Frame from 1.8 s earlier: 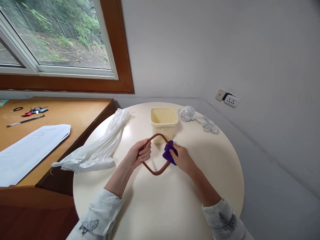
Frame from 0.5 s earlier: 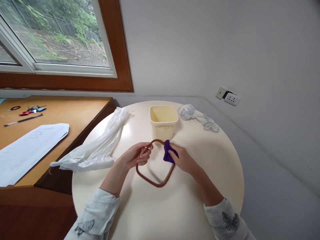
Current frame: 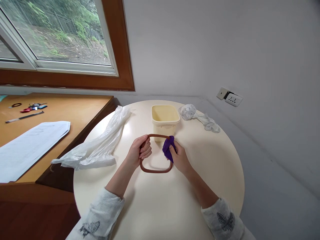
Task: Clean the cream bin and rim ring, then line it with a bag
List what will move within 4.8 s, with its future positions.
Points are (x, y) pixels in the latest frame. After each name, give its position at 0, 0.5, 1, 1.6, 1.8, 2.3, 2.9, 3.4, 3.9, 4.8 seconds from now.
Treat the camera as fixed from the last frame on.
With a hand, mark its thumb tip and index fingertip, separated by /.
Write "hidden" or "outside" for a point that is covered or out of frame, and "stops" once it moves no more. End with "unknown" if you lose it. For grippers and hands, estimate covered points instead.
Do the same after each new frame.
brown square rim ring: (157, 153) (150, 145) (152, 144) (155, 144) (155, 145) (156, 146) (157, 148) (158, 149) (161, 149) (202, 125)
purple cloth: (169, 148) (164, 153) (167, 149) (194, 137) (193, 139) (188, 141) (193, 148) (203, 150) (212, 151) (212, 151)
left hand: (146, 135)/(146, 144) (136, 131)/(137, 140) (136, 131)/(137, 140) (137, 132)/(138, 140) (138, 132)/(139, 140) (139, 133)/(141, 141) (142, 133)/(143, 142) (144, 134)/(145, 141) (147, 136)/(148, 144) (155, 141)/(162, 141)
right hand: (170, 145)/(166, 146) (163, 152)/(161, 148) (167, 149)/(164, 149) (203, 134)/(194, 134) (201, 134)/(191, 135) (187, 141)/(188, 141) (201, 141)/(199, 137) (205, 146)/(202, 144) (176, 154)/(173, 153) (212, 134)/(209, 132)

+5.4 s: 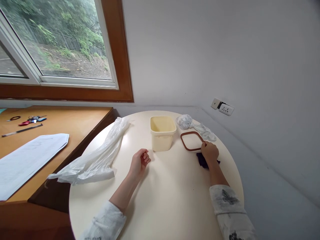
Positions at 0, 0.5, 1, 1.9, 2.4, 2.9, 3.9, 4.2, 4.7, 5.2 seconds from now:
brown square rim ring: (193, 141) (194, 142) (193, 142) (195, 142) (196, 141) (197, 142) (200, 141) (200, 141) (197, 141) (186, 142)
cream plastic bin: (163, 133) (163, 133) (163, 133) (164, 132) (165, 132) (169, 132) (177, 133) (178, 132) (179, 133) (164, 135)
right hand: (205, 143)/(203, 144) (206, 144)/(205, 146) (207, 143)/(207, 142) (186, 148)/(185, 140) (190, 148)/(189, 148) (191, 148)/(190, 148) (193, 148)/(192, 148) (193, 148)/(192, 147) (189, 145)/(188, 145) (177, 149)/(176, 149)

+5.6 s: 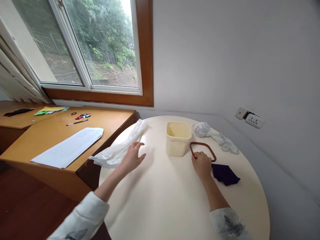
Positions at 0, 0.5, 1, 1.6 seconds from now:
white plastic bag: (119, 148) (125, 146) (108, 160) (122, 164)
left hand: (145, 153)/(145, 145) (117, 152)/(118, 154) (118, 130)/(120, 132) (141, 120)/(141, 119)
right hand: (195, 156)/(194, 156) (195, 157)/(196, 155) (218, 169)/(225, 163) (146, 174)/(158, 151)

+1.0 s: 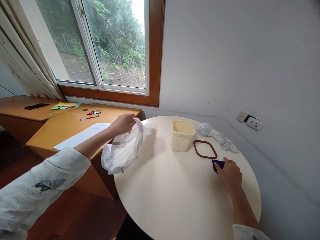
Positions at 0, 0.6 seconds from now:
white plastic bag: (124, 148) (137, 150)
left hand: (135, 122)/(136, 124) (156, 114)/(156, 113)
right hand: (217, 163)/(224, 159) (160, 156)/(167, 141)

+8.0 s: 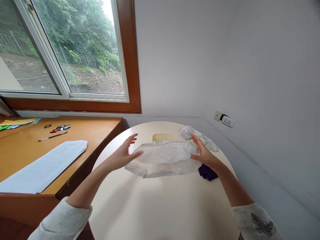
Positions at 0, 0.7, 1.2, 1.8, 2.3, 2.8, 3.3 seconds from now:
cream plastic bin: (163, 148) (163, 148) (163, 148) (163, 148) (163, 148) (157, 158) (159, 159)
white plastic bag: (162, 159) (161, 169) (156, 167) (156, 166) (157, 169) (157, 173) (160, 170)
left hand: (139, 152)/(138, 136) (151, 157)/(152, 155) (147, 141)/(142, 148) (152, 146)/(149, 149) (139, 150)/(137, 145) (161, 173)/(154, 151) (162, 180)/(158, 160)
right hand: (190, 155)/(192, 136) (181, 154)/(181, 158) (182, 145)/(179, 146) (177, 150)/(177, 153) (181, 151)/(185, 143) (167, 174)/(175, 144) (162, 180)/(164, 156)

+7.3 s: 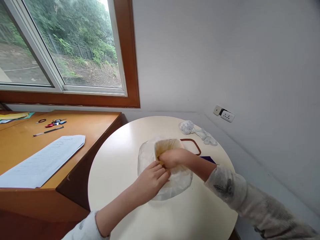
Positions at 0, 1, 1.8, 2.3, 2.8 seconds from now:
brown square rim ring: (190, 147) (190, 147) (189, 146) (187, 143) (187, 137)
cream plastic bin: (167, 158) (163, 155) (163, 150) stops
white plastic bag: (165, 169) (161, 163) (161, 158) stops
left hand: (168, 178)/(168, 180) (163, 164)/(147, 144) (157, 164)/(146, 147) (157, 166)/(149, 149) (156, 165)/(149, 149)

